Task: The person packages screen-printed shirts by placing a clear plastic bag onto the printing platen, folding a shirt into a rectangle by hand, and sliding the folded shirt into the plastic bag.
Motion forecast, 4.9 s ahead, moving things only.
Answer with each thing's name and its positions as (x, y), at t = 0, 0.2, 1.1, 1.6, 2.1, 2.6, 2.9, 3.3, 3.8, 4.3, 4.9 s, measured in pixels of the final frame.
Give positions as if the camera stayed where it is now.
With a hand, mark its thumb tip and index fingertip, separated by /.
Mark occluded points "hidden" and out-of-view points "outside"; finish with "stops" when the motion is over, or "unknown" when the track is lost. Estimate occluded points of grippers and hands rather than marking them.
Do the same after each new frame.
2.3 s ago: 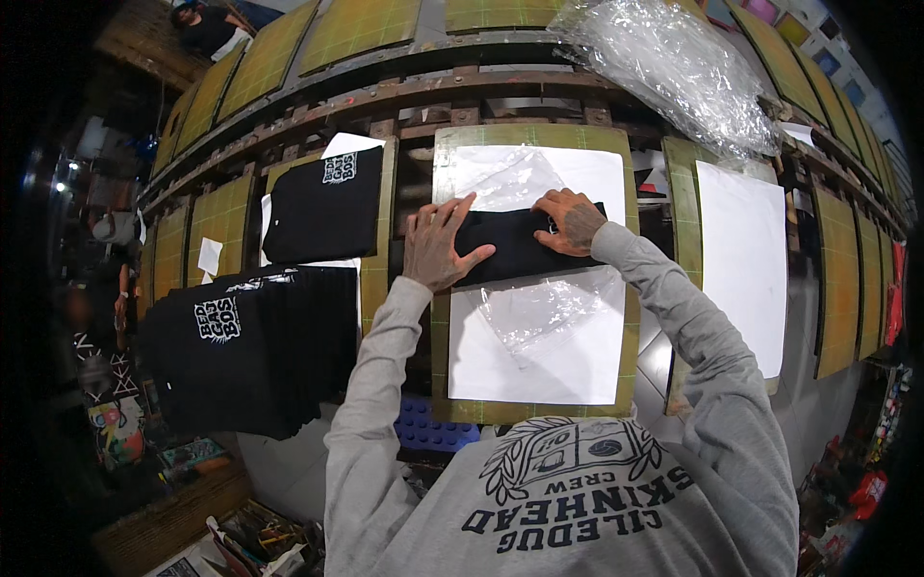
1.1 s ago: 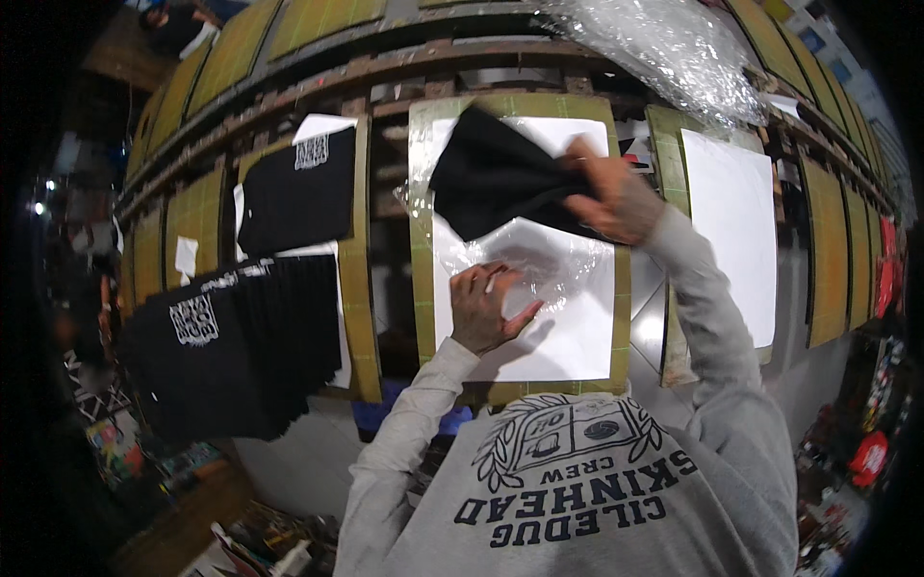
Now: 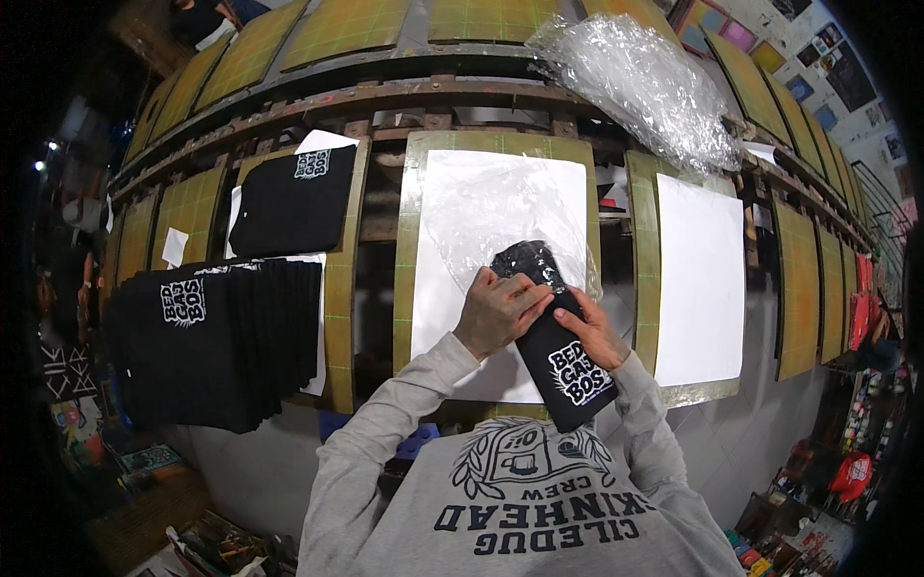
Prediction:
folded black printed shirt: (553, 335) (540, 313) (508, 292) (515, 286) (528, 273) (513, 256) (518, 255) (507, 249) (525, 249) (515, 241) (509, 226)
clear plastic bag: (505, 238) (507, 241) (511, 262) (517, 259) (530, 258) (519, 254) (526, 258) (514, 255) (533, 257) (518, 249) (512, 236)
left hand: (548, 302)/(548, 295) (562, 306)/(566, 296) (469, 291)/(490, 284) (484, 297)/(485, 290) (477, 305)/(483, 292) (475, 308)/(482, 299) (475, 305)/(478, 296) (486, 305)/(492, 297) (490, 316)/(482, 292) (494, 317)/(478, 291) (487, 322)/(488, 313)
right hand: (558, 312)/(555, 291) (546, 302)/(551, 267) (519, 297)/(518, 261) (558, 285)/(555, 246) (499, 277)/(508, 238) (475, 244)/(474, 210) (466, 258)/(462, 221) (457, 237)/(448, 203) (512, 257)/(506, 223) (466, 258)/(464, 220) (489, 272)/(493, 230)

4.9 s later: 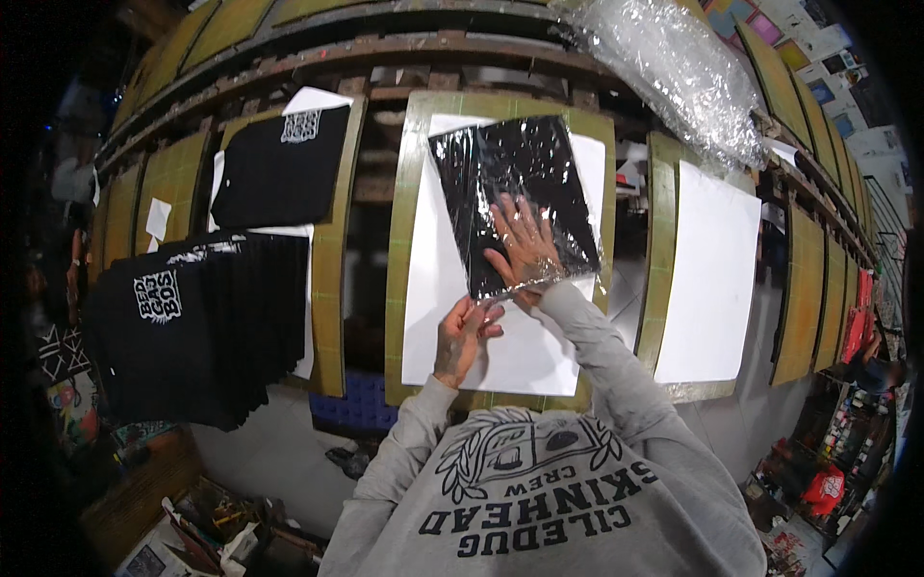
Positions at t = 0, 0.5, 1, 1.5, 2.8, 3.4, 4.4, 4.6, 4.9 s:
folded black printed shirt: (515, 205) (510, 228) (510, 228) (510, 228) (510, 228) (513, 238) stops
clear plastic bag: (515, 211) (510, 228) (509, 234) stops
left hand: (486, 308)/(487, 296) (461, 321)/(468, 317) (468, 341)/(448, 308) (463, 333)/(461, 327) (450, 338)/(453, 332) (458, 316)/(446, 318) (458, 316)/(434, 318) (452, 312)/(432, 316) (455, 318)/(437, 305)
right hand: (490, 252)/(497, 207) (581, 329)/(577, 305) (588, 326)/(586, 320) (564, 327)/(569, 296) (584, 335)/(579, 324) (579, 304)/(580, 303) (580, 300)/(585, 301) (585, 297)/(587, 298) (593, 314)/(600, 301)

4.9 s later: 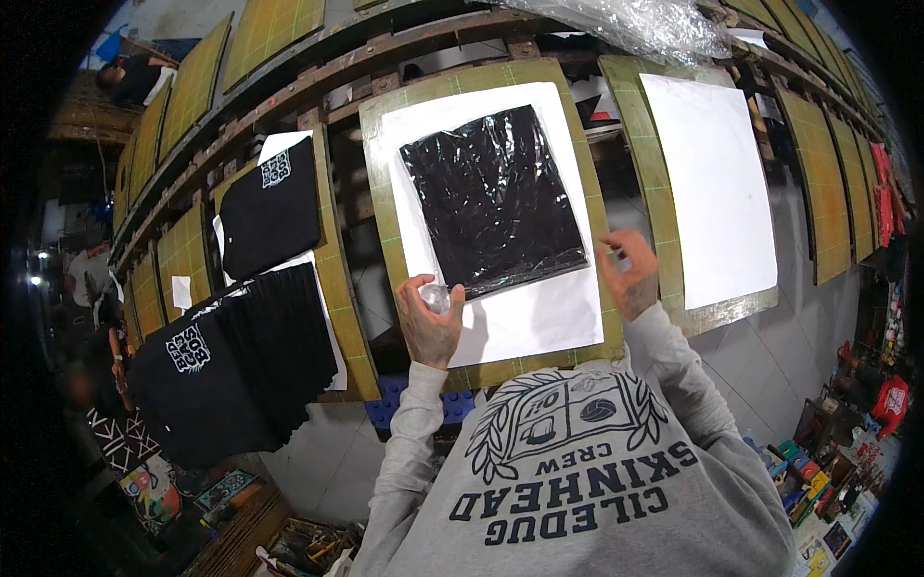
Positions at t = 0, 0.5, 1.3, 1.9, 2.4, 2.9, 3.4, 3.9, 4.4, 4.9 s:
folded black printed shirt: (491, 201) (488, 195) (490, 263) (491, 263) (499, 258) (724, 144) (711, 162) stops
clear plastic bag: (491, 201) (488, 195) (490, 263) (491, 263) (499, 258) (724, 144) (711, 162) stops
left hand: (462, 292)/(442, 284) (452, 289)/(458, 274) (485, 238)/(458, 200) (487, 246)/(457, 211) (450, 277)/(428, 261) (709, 55)/(702, 15) (533, 289)/(510, 265) (563, 322)/(531, 310) outside outside
right hand: (599, 252)/(602, 237) (586, 257)/(574, 246) (506, 236)/(503, 190) (498, 246)/(500, 194) (539, 248)/(552, 231) (741, 206)/(746, 192) (738, 170)/(737, 183) outside outside (772, 4)/outside

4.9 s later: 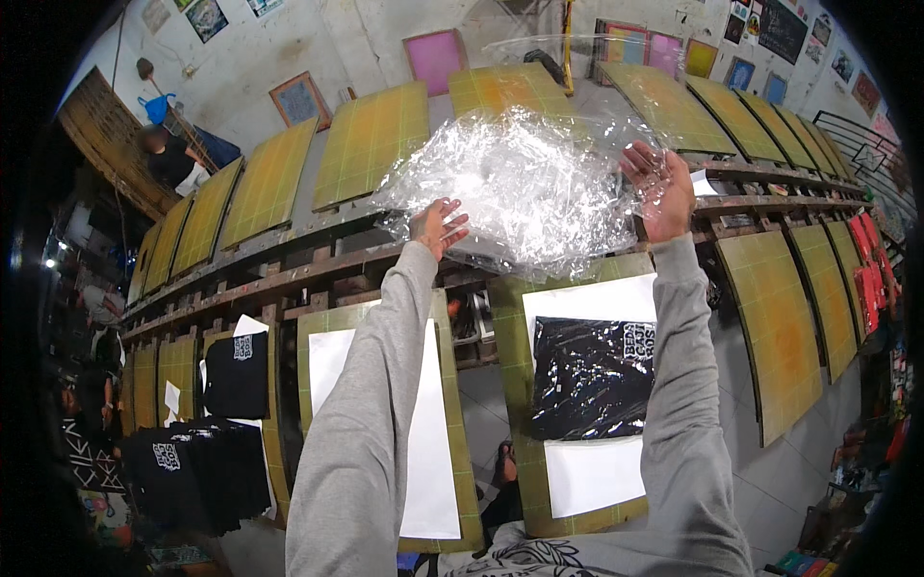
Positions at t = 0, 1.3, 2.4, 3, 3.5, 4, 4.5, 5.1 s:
clear plastic bag: (577, 123) (381, 406) (381, 443) (386, 441) (389, 440) (359, 395) (366, 392) (368, 390)
left hand: (442, 197)/(446, 199) (315, 423)/(320, 418) (393, 453)/(364, 425) unknown
right hand: (671, 154)/(653, 147) (488, 437)/(491, 431) (478, 420)/(483, 414) (439, 399)/(427, 381) (451, 360)/(456, 355) (432, 432)/(429, 413) (416, 455)/(425, 429) (438, 451)/(429, 412)

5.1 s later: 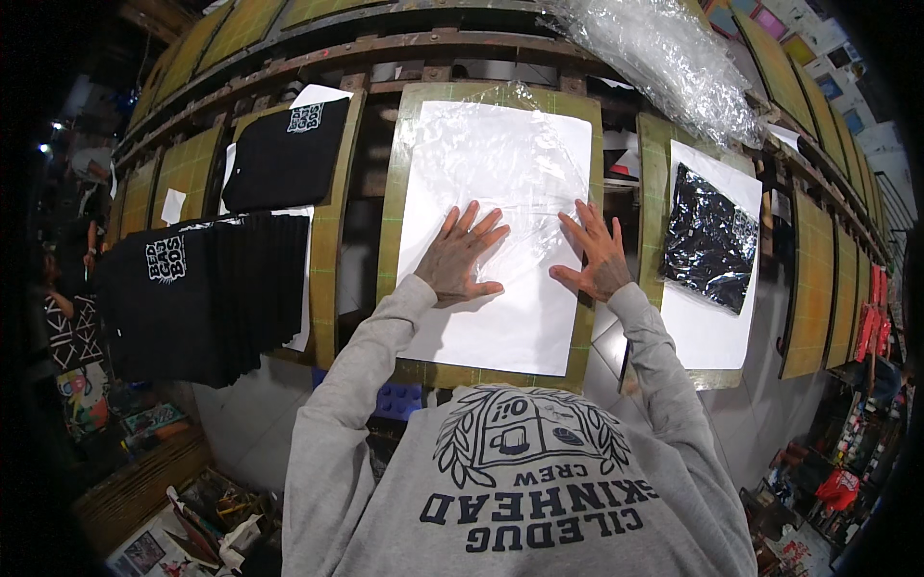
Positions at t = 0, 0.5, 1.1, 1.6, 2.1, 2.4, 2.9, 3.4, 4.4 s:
clear plastic bag: (494, 176) (497, 174) (481, 185) (481, 187) (482, 195) stops
left hand: (499, 289)/(507, 229) (482, 284)/(476, 231) (466, 274)/(471, 291) (462, 285)/(468, 290) (443, 285)/(448, 293) stops
right hand: (558, 266)/(565, 216) (592, 232)/(598, 236) (574, 243)/(575, 249) (570, 241)/(568, 248) (598, 246)/(598, 246) (563, 261)/(577, 264) (569, 259)/(578, 261) (575, 258)/(584, 261) (618, 259)/(617, 263)

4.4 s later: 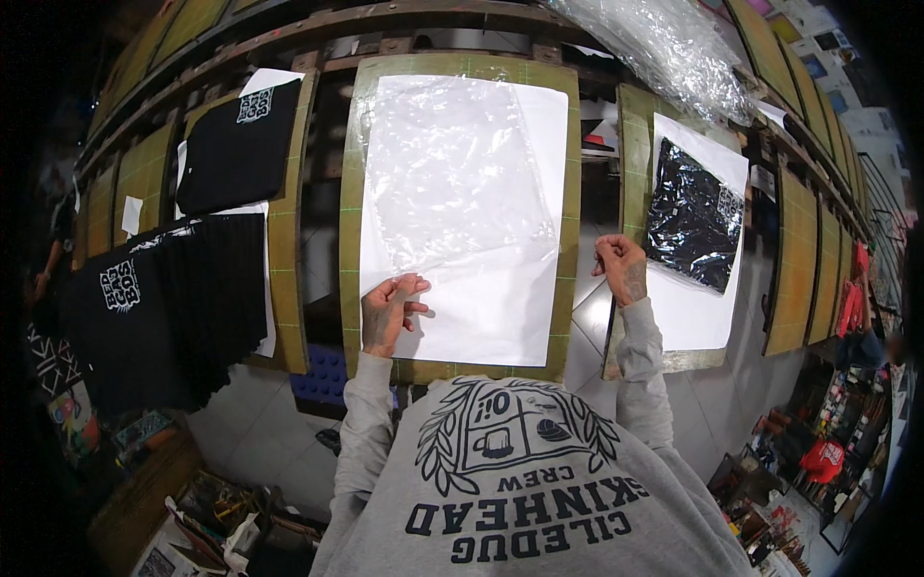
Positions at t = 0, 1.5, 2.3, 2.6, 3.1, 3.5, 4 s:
clear plastic bag: (455, 175) (466, 186) (455, 181) (457, 179) (460, 179) (464, 197) (454, 201)
left hand: (412, 277)/(416, 279) (388, 248)/(372, 244) (466, 271)/(442, 200) (450, 272)/(449, 232) (439, 300)/(436, 258) (441, 299)/(443, 266) (428, 267)/(429, 243)
right hand: (597, 239)/(597, 242) (481, 286)/(474, 274) (504, 300)/(498, 272) (517, 301)/(508, 276) (526, 302)/(511, 278) (526, 310)/(522, 290) (550, 313)/(554, 288)

